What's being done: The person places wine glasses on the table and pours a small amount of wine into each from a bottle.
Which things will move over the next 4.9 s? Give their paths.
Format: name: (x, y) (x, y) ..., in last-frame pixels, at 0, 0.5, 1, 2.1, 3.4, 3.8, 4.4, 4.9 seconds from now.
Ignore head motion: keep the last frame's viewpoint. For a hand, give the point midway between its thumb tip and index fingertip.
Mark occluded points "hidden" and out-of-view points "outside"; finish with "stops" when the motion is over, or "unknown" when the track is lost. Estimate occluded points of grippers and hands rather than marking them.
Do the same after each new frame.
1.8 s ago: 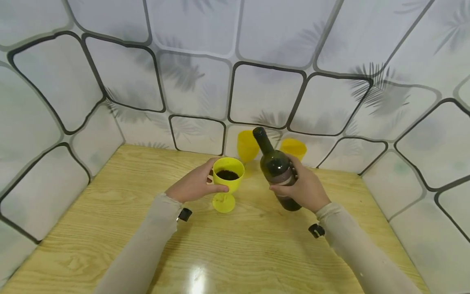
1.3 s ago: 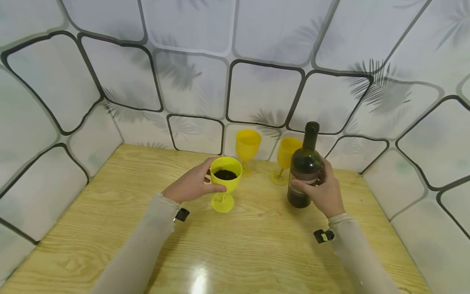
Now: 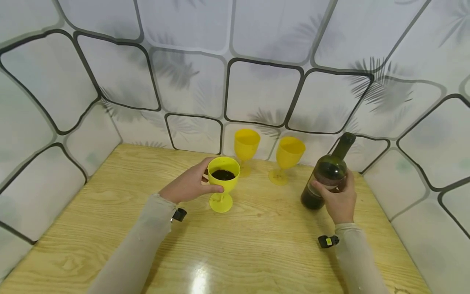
lemon-yellow plastic wine glass: (222, 182) (223, 182) (223, 182) (224, 181) (216, 170) (212, 164) (205, 155) (203, 150)

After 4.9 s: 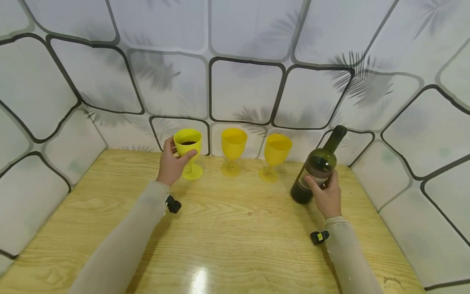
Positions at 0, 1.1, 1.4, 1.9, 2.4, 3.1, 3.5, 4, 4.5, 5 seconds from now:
golden-yellow plastic wine glass: (233, 150) (233, 150) (233, 150) (233, 150) (233, 150) (233, 150) (236, 155) (249, 187) (238, 196) (226, 188)
left hand: (187, 142) (183, 142) (181, 143) (202, 147) (222, 149) (233, 140) (237, 148) (250, 179) (240, 188) (227, 179)

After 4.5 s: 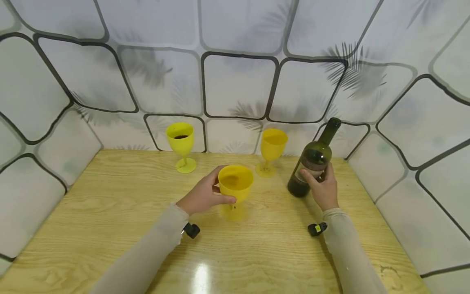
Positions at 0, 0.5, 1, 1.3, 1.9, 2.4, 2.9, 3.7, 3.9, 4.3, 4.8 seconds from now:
dark green wine bottle: (314, 160) (314, 159) (314, 160) (315, 161) (310, 163) (310, 165) (302, 166) (294, 166) (289, 166) (288, 167) (285, 167)
golden-yellow plastic wine glass: (235, 191) (223, 183) stops
left hand: (236, 183) (224, 175) stops
right hand: (310, 162) (310, 162) (310, 163) (310, 163) (303, 166) (303, 165) (295, 168) (291, 168) (287, 168) (284, 168) (283, 170)

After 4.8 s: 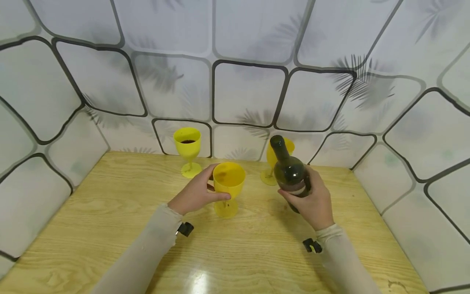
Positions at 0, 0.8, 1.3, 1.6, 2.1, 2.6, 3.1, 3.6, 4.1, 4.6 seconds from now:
dark green wine bottle: (292, 176) (286, 172) (289, 171) (290, 172) (289, 173) (288, 172) (288, 170) (288, 167) stops
right hand: (289, 179) (287, 176) (290, 174) (289, 175) (289, 174) (286, 172) (286, 171) (285, 169) stops

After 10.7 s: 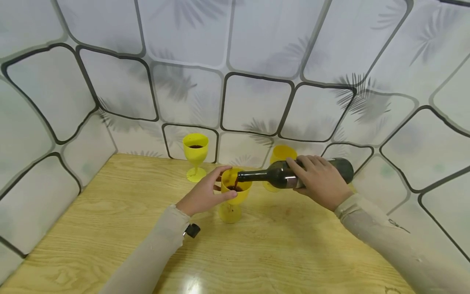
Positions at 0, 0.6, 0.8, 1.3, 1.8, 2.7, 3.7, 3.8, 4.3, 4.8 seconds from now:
dark green wine bottle: (295, 173) (295, 174) (296, 174) (295, 174) (295, 171) (293, 171) (293, 170) (293, 170) (290, 174) (285, 181)

